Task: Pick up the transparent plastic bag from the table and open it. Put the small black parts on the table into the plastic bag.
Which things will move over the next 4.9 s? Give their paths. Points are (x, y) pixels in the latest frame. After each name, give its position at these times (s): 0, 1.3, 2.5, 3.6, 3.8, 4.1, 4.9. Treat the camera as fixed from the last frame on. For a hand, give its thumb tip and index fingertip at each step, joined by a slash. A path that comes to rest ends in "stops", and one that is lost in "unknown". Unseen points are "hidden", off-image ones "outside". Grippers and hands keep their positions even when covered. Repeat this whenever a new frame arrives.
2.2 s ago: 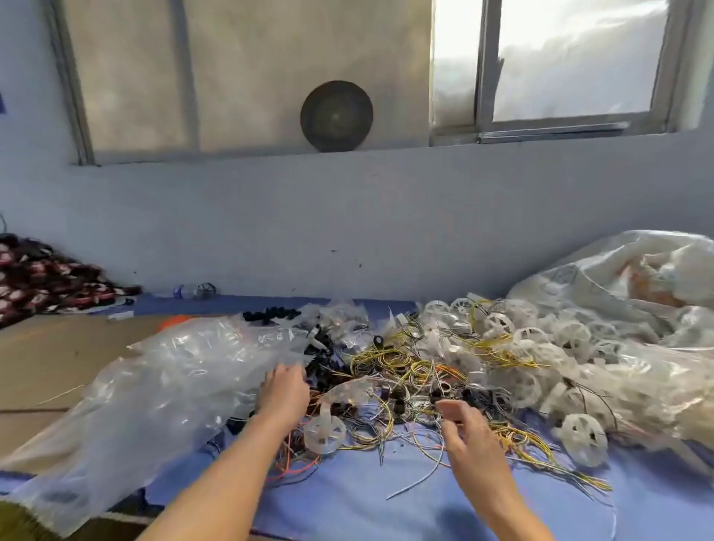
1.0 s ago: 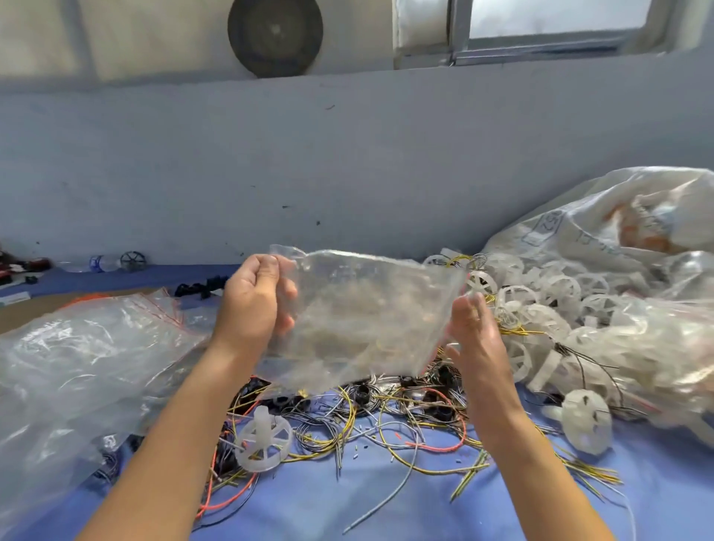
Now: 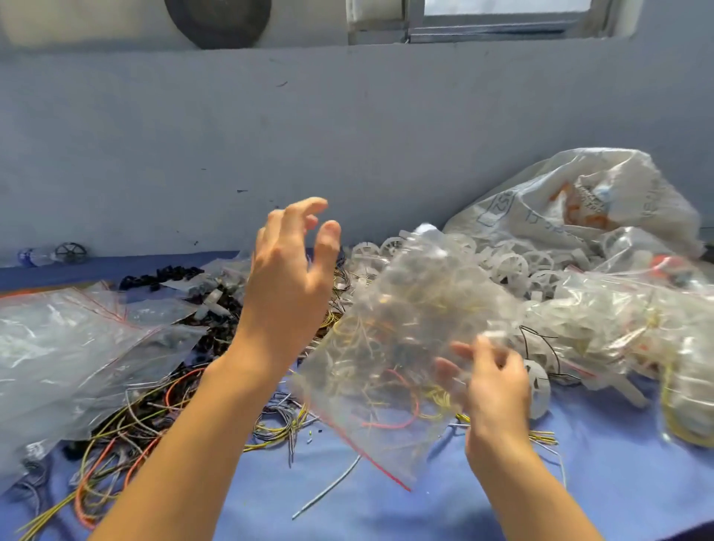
transparent zip bag with red seal: (404, 357) (433, 424) (442, 420) (443, 405) (444, 401) (445, 404) (449, 422)
small black plastic rings: hidden (314, 382) (327, 375) (372, 424) (381, 434) (390, 450) (390, 450)
yellow cable bundle: (306, 320) (306, 320) (306, 320) (306, 320) (306, 320) (306, 320) (322, 317)
left hand: (330, 223)/(327, 205) (310, 437)/(331, 421) (321, 373)/(325, 363) (347, 368)/(362, 400) (353, 367)/(377, 403) (354, 361)/(381, 395) (310, 313)/(303, 315)
right hand: (478, 336)/(472, 343) (338, 432)/(337, 418) (358, 399)/(347, 379) (373, 364)/(362, 355) (374, 361)/(362, 350) (373, 363)/(362, 354) (370, 348)/(366, 360)

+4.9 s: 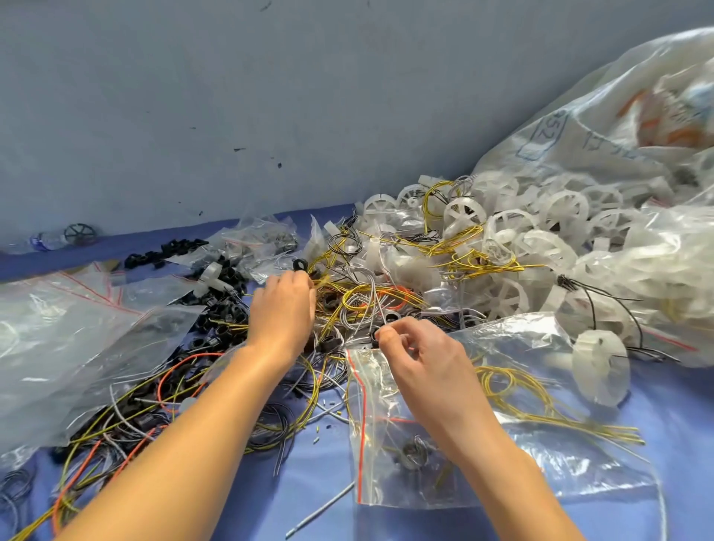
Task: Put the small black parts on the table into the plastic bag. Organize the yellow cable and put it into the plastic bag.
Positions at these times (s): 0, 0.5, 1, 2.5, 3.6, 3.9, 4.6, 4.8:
yellow cable bundle: (328, 288) (297, 273) (297, 352) (348, 309) (323, 284) (365, 325) (367, 360) (375, 364)
left hand: (313, 285)/(306, 287) (278, 239)/(274, 240) (282, 358)/(279, 337) (293, 319)/(304, 328) (287, 284)/(302, 282) (340, 335)/(353, 338) (339, 380)/(359, 379) (336, 380)/(353, 388)
right hand: (383, 328)/(379, 343) (392, 326)/(381, 318) (387, 327)/(372, 316) (421, 282)/(392, 278) (305, 334)/(313, 299) (382, 301)/(367, 325) (383, 317)/(370, 352) (389, 315)/(384, 359)

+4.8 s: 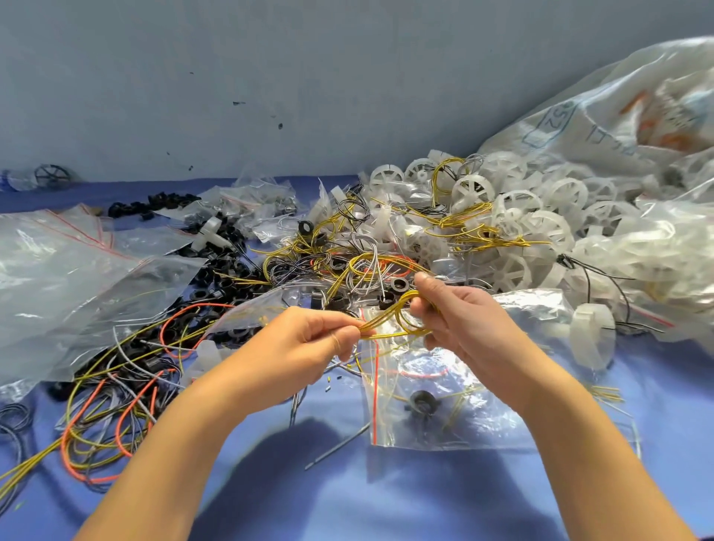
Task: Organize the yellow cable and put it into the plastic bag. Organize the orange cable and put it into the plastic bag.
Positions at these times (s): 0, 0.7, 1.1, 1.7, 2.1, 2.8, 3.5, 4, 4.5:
yellow cable bundle: (396, 317) (395, 306) (347, 309) hidden hidden (467, 406) (482, 414) stops
orange cable bundle: (390, 264) (390, 264) (390, 264) (390, 264) (390, 264) (390, 264) (411, 265) (402, 274) (410, 166)
left hand: (358, 330)/(373, 338) (372, 328)/(379, 333) (320, 327)/(311, 363) (376, 354)/(358, 378) (396, 339)/(402, 363) (408, 379)/(422, 373) (392, 247)/(395, 258) (395, 274)/(382, 271) (404, 155)/(394, 162)
right hand: (414, 271)/(407, 312) (414, 260)/(406, 305) (402, 287)/(382, 281) (388, 334)/(371, 342) (402, 324)/(395, 330) (424, 323)/(399, 302) (478, 276)/(475, 254) (523, 268)/(525, 247) (527, 253)/(521, 232)

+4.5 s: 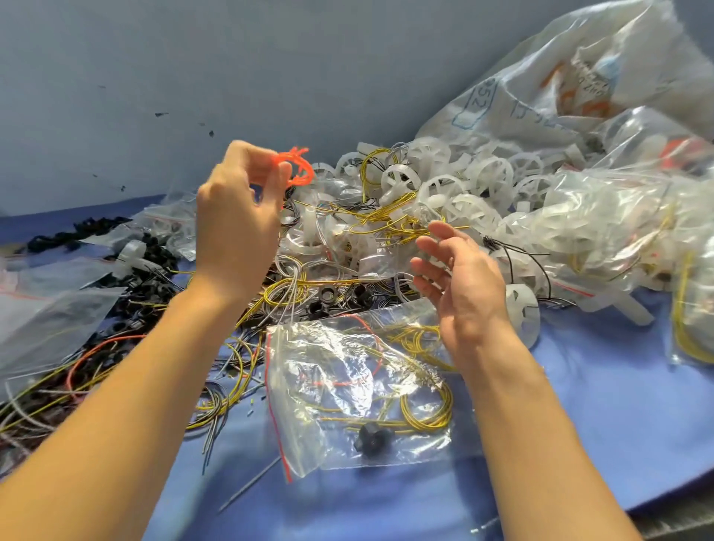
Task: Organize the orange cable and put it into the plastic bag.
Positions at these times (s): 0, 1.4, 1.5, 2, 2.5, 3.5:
orange cable bundle: (292, 168) (289, 291) (294, 297) (301, 290) (279, 307) (289, 263)
left hand: (285, 157)/(282, 165) (264, 299)/(286, 290) (262, 299)/(283, 293) (241, 292)/(252, 299) (227, 294)/(238, 297) (289, 298)/(314, 289)
right hand: (437, 243)/(426, 222) (315, 291)/(298, 281) (325, 288)/(310, 283) (352, 278)/(334, 280) (300, 320)/(290, 330) (281, 283)/(257, 290)

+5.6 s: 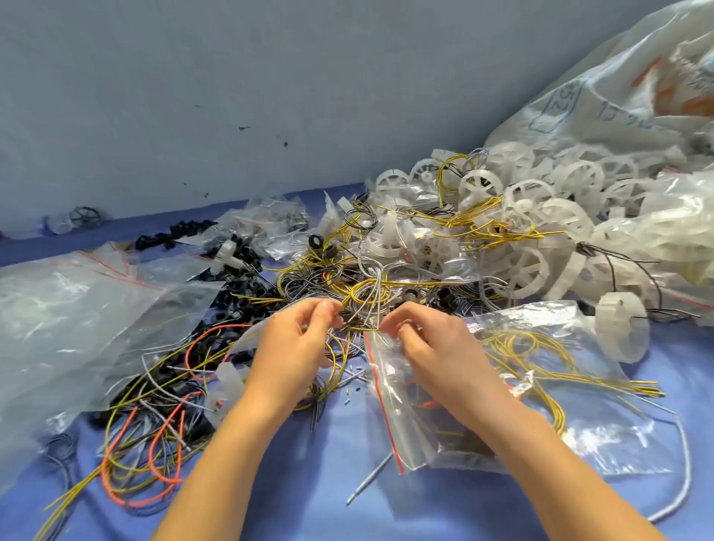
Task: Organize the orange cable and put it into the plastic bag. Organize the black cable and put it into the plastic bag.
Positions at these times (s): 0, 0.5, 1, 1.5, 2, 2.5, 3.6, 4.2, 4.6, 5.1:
black cable bundle: hidden (300, 302) (285, 290) (257, 256) (291, 255) (332, 265) (369, 274) (367, 279) (360, 266) (447, 242)
left hand: (327, 301)/(345, 306) (288, 299)/(295, 291) (278, 286)/(285, 278) (240, 266)/(239, 243) (287, 268)/(283, 243) (280, 281)/(286, 251) (342, 247)/(357, 248) (335, 258)/(343, 256) (284, 237)/(305, 244) (402, 249)/(421, 250)
right hand: (403, 329)/(379, 333) (400, 313)/(377, 320) (419, 301)/(394, 308) (423, 304)/(398, 310) (379, 283)/(369, 271) (334, 263)/(338, 275) (373, 259)/(362, 240) (396, 297)/(379, 302) (410, 301)/(399, 322) (403, 277)/(390, 276)

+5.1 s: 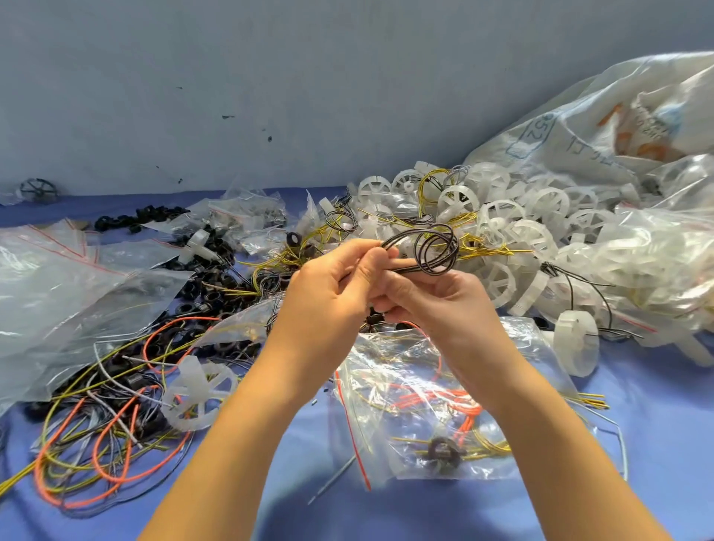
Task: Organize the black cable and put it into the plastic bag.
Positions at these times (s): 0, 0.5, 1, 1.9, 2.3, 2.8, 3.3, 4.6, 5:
transparent zip bag with red seal: (463, 402) (463, 402) (463, 402) (463, 402) (463, 402) (473, 401) (479, 395) (470, 401) (469, 402)
black cable bundle: (427, 249) (417, 267) (394, 277) (376, 293) (366, 296) (315, 384) hidden hidden hidden
left hand: (383, 251)/(402, 254) (369, 279)/(381, 261) (355, 289)/(358, 299) (336, 304)/(347, 327) (325, 315)/(335, 335) (282, 391)/(279, 419) (352, 366)/(369, 373) (273, 298)/(294, 286) (291, 313)/(310, 306)
right hand: (382, 279)/(370, 277) (388, 284)/(380, 275) (400, 274)/(395, 286) (381, 269)/(386, 294) (382, 271)/(372, 298) (371, 363)/(340, 385) (375, 331)/(367, 344) (381, 295)/(356, 297) (325, 338)/(318, 342)

